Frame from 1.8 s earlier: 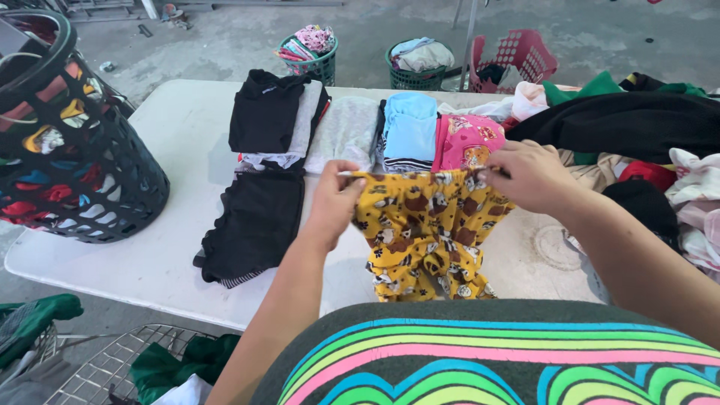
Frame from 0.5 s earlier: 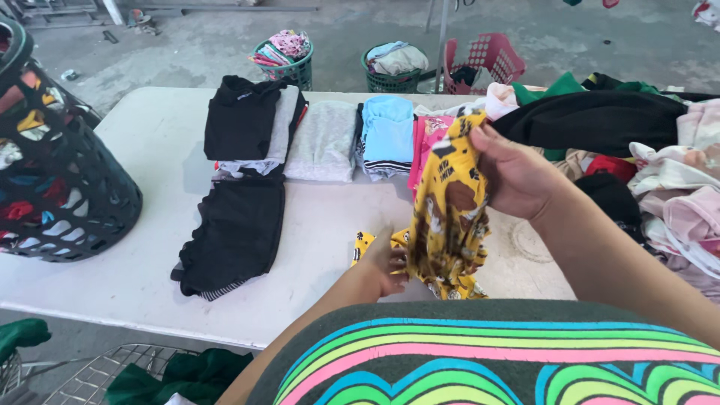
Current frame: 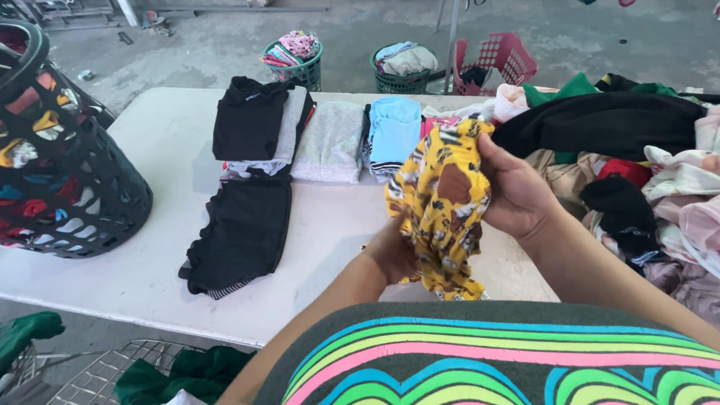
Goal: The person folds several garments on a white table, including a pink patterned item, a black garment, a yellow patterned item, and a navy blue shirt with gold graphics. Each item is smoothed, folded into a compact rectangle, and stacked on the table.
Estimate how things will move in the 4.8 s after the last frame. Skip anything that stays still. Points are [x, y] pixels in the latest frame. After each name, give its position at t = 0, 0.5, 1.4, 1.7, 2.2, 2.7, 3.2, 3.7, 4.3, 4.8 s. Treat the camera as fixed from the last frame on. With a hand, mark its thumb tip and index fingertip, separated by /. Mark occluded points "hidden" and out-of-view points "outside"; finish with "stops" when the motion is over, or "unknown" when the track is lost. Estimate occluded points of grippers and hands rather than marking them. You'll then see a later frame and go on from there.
yellow bear-print pants: [444, 208] [417, 222] [423, 221] [424, 216] [440, 200] [461, 200] [443, 184] [387, 256] [393, 259] [411, 247]
left hand: [407, 201]/[453, 222] [381, 189]/[406, 186] [388, 197]/[390, 172] [369, 172]/[368, 169] [370, 202]/[373, 192] [394, 251]/[391, 236] [302, 206]/[311, 201] [295, 254]/[288, 238] [282, 240]/[279, 232] [326, 250]/[317, 228]
right hand: [485, 137]/[450, 144] [458, 181]/[430, 186] [488, 179]/[458, 179] [505, 177]/[478, 181] [528, 139]/[508, 142] [500, 149]/[488, 118] [554, 133]/[552, 96] [507, 270]/[520, 255] [416, 251]/[427, 240] [459, 190]/[446, 191]

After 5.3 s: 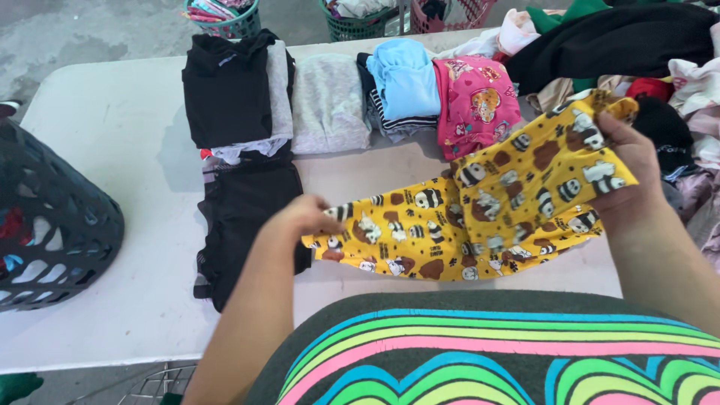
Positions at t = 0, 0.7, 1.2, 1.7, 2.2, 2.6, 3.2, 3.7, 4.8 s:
yellow bear-print pants: [484, 208] [472, 200] [431, 222] [423, 231] [431, 224] [438, 231] [472, 228] [436, 228] [461, 218]
left hand: [338, 225]/[325, 212] [338, 212]/[324, 217] [297, 231]/[276, 208] [289, 213]/[292, 239] [312, 224]/[300, 214] [311, 231]/[296, 236] [351, 233]/[351, 232] [418, 215]/[430, 174] [446, 259]/[432, 235]
right hand: [603, 114]/[575, 116] [571, 88]/[539, 92] [450, 135]/[433, 149] [417, 209]/[416, 210] [492, 246]/[503, 213] [548, 227]/[579, 219] [614, 194]/[620, 177] [424, 202]/[423, 180] [500, 245]/[488, 238]

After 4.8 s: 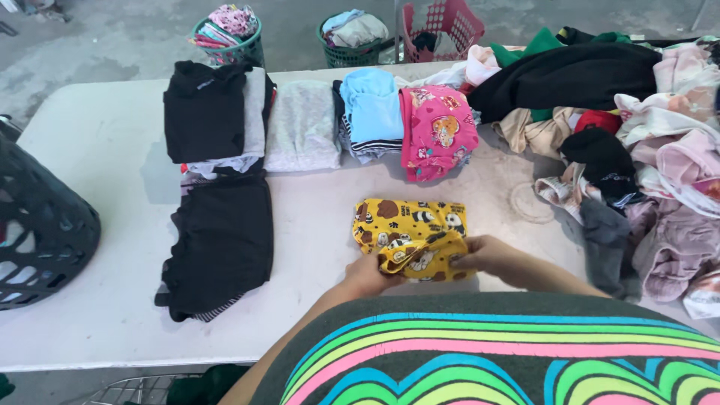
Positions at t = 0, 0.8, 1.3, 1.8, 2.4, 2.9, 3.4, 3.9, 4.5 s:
yellow bear-print pants: [412, 239] [428, 211] [440, 130] [430, 111] [431, 108] [444, 117] stops
navy jersey with gold graphics: hidden hidden hidden hidden [711, 62] outside outside [601, 194] [541, 184]
left hand: [403, 279]/[393, 255] [414, 193]/[407, 193] [433, 98]/[427, 98] [412, 133]/[397, 114] [456, 143]/[451, 112] [562, 174]/[562, 151] [590, 138]/[591, 148] [496, 160]/[516, 168] [441, 148]/[466, 146]
right hand: [453, 266]/[445, 258] [428, 221]/[427, 217] [462, 97]/[452, 96] [425, 134]/[424, 103] [513, 134]/[517, 115] [690, 142]/[710, 128] [686, 133]/[682, 129] [622, 213]/[664, 166] [599, 200]/[609, 164]

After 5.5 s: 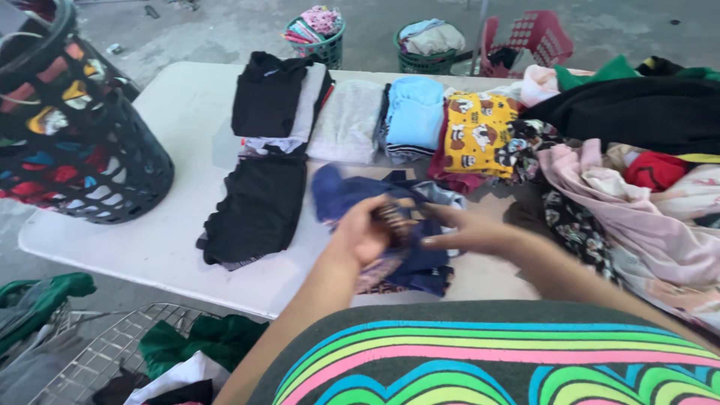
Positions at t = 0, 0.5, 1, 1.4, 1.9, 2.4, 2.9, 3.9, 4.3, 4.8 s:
navy jersey with gold graphics: [388, 231] [420, 236] [380, 222] [362, 214] [347, 217] [364, 234] [354, 253] [367, 212] [377, 215] [367, 202]
left hand: [382, 200]/[398, 206] [392, 210]/[398, 211] [353, 187]/[375, 202] [313, 187]/[336, 196] [233, 134]/[240, 140] [287, 202]/[294, 197] [272, 213]/[255, 216] [270, 187]/[259, 191] [295, 205]/[283, 204] [212, 148]/[236, 146]
right hand: [432, 243]/[430, 217] [402, 220]/[396, 213] [394, 160]/[382, 164] [396, 156]/[381, 154] [499, 201]/[499, 191] [478, 203]/[475, 200] [493, 257]/[529, 273] [467, 235]/[479, 227] [524, 199]/[511, 191] [603, 178]/[606, 171]

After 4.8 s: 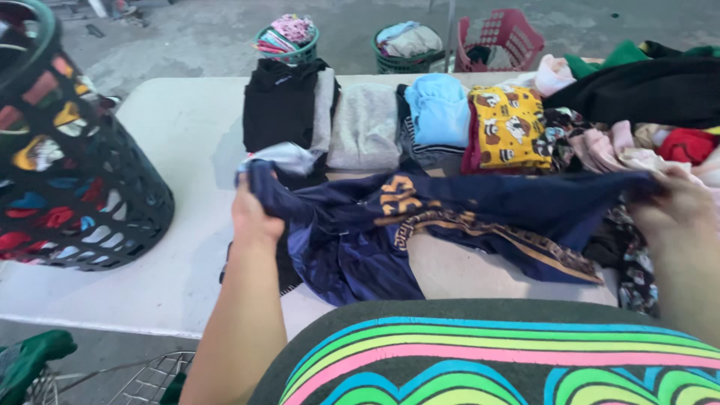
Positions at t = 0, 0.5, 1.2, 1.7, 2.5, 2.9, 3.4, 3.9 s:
navy jersey with gold graphics: [433, 214] [428, 229] [418, 250] [429, 239] [438, 234] [441, 229] [441, 224] [441, 231]
left hand: [246, 172]/[268, 168] [339, 228]/[331, 224] [323, 226]/[331, 230] [265, 244]/[277, 243] [352, 237]/[359, 207] [366, 240]/[366, 195] [387, 258]/[399, 225] [354, 239]/[346, 231]
right hand: [659, 166]/[663, 159] [531, 253]/[536, 248] [535, 209]/[514, 222] [604, 203]/[598, 208] [518, 294]/[540, 271] [522, 294]/[518, 271] [555, 234]/[539, 223] [559, 196]/[556, 199]

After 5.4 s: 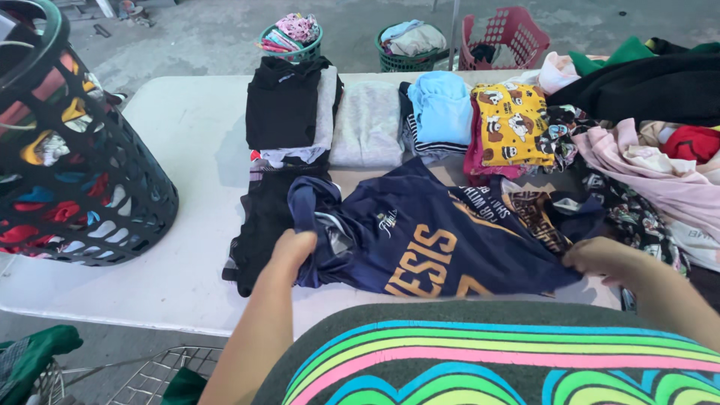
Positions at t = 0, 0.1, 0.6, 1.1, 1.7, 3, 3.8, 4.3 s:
navy jersey with gold graphics: [433, 242] [433, 241] [426, 229] [423, 237] [425, 245] [505, 214] [454, 251] [445, 248]
left hand: [311, 241]/[305, 240] [319, 232]/[311, 239] [294, 212]/[311, 213] [326, 207]/[322, 191] [350, 188]/[349, 195] [363, 204]/[380, 210] [441, 203]/[456, 213] [434, 196]/[452, 203]
right hand: [571, 262]/[566, 258] [548, 248]/[562, 246] [554, 216]/[563, 214] [526, 236]/[523, 222] [537, 252]/[534, 235] [627, 192]/[594, 199] [533, 246]/[534, 238] [502, 252]/[500, 252]

